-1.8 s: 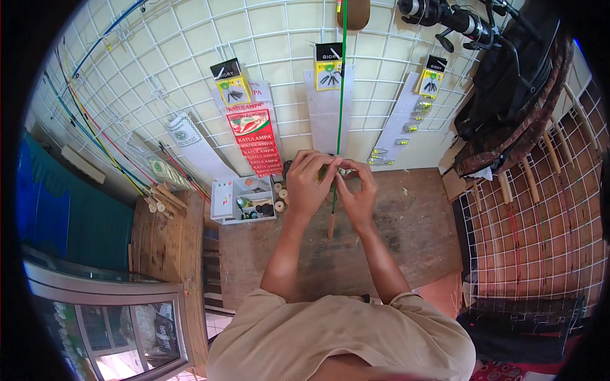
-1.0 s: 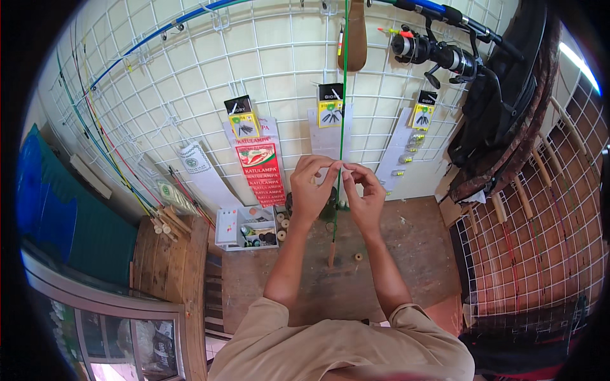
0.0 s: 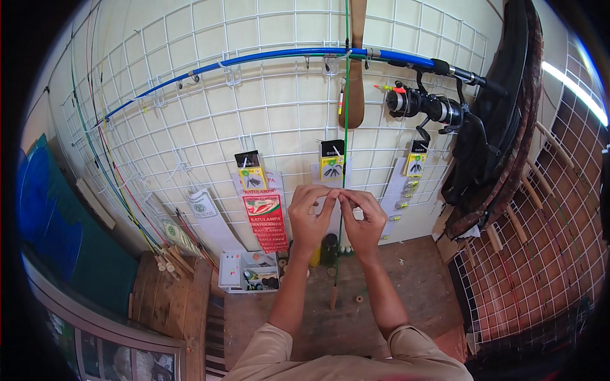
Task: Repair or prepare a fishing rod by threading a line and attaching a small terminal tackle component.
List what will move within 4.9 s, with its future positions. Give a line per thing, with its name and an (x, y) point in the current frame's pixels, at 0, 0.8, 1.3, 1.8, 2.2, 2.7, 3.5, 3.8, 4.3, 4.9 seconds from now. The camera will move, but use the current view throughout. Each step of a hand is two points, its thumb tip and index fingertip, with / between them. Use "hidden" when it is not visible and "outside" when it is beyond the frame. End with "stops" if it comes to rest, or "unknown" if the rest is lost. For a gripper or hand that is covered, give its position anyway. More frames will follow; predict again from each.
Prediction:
green fishing rod with wooden handle: (343, 181) (351, 167) (353, 168) (351, 169) (352, 170) (359, 171) (358, 166) (357, 164) (348, 165) (341, 163)
left hand: (335, 193)/(331, 190) (336, 167)/(336, 156) (346, 170)/(346, 164) (352, 181)/(350, 167) (352, 181)/(350, 169) (357, 182)/(356, 172) (352, 176)/(351, 168) (349, 175)/(353, 171) (346, 156)/(343, 153) (330, 142)/(325, 137)
right hand: (343, 199)/(344, 190) (347, 187)/(349, 178) (354, 184)/(356, 178) (360, 184)/(361, 180) (359, 183)/(360, 180) (363, 183)/(364, 180) (361, 183)/(362, 177) (357, 185)/(360, 177) (345, 190)/(349, 177) (338, 213)/(337, 202)

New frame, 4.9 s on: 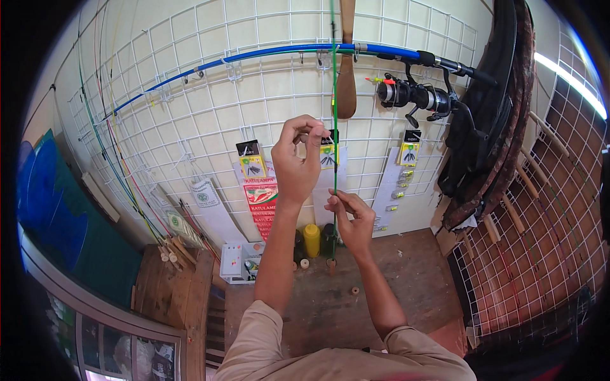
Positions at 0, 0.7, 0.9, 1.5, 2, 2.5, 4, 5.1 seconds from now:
green fishing rod with wooden handle: (335, 152) (301, 163) (283, 179) (280, 248) (292, 282) (288, 285) (266, 294) (267, 297)
left hand: (321, 130)/(318, 126) (293, 155)/(288, 152) (277, 177)/(271, 173) (268, 249)/(262, 247) (272, 283)/(268, 282) (262, 285)/(261, 284) (249, 295)/(247, 289) (253, 299)/(252, 295)
right hand: (333, 200)/(331, 189) (333, 213)/(329, 205) (332, 225)/(329, 217) (333, 262)/(327, 255) (329, 284)/(324, 279) (330, 287)/(327, 283) (275, 297)/(274, 293) (259, 299)/(261, 297)

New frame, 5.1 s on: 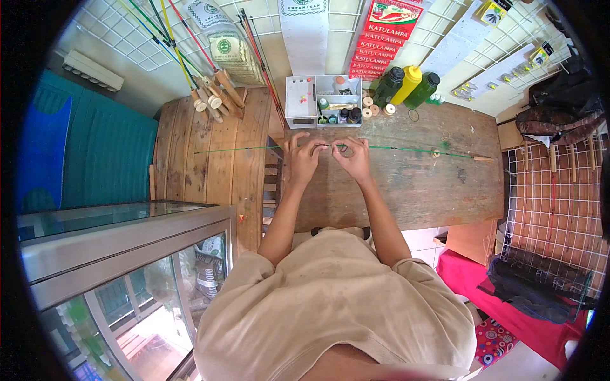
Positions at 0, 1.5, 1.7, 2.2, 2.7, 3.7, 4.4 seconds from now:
green fishing rod with wooden handle: (343, 146) (355, 150) (364, 152) (372, 152) (376, 150) stops
right hand: (333, 149)/(335, 146) (343, 155)/(345, 149) (355, 153)/(355, 149) (339, 157)/(339, 149) (349, 152)/(348, 148) (338, 149)/(337, 144) (333, 154)/(333, 150)

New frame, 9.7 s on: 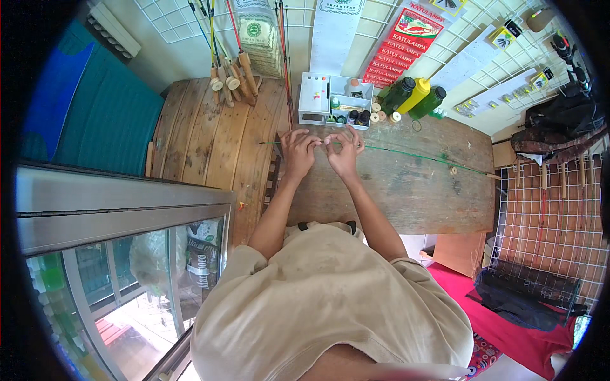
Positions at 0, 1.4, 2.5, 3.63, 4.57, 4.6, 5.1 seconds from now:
left hand: (316, 143)/(318, 141) (306, 142)/(305, 139) (289, 139)/(289, 136) (284, 140)/(280, 129) (279, 135)/(278, 131) stops
right hand: (325, 142)/(327, 140) (325, 145)/(326, 141) (319, 147)/(320, 139) (304, 138)/(302, 135) (305, 140)/(305, 136) (306, 140)/(305, 137) (298, 140)/(297, 127)

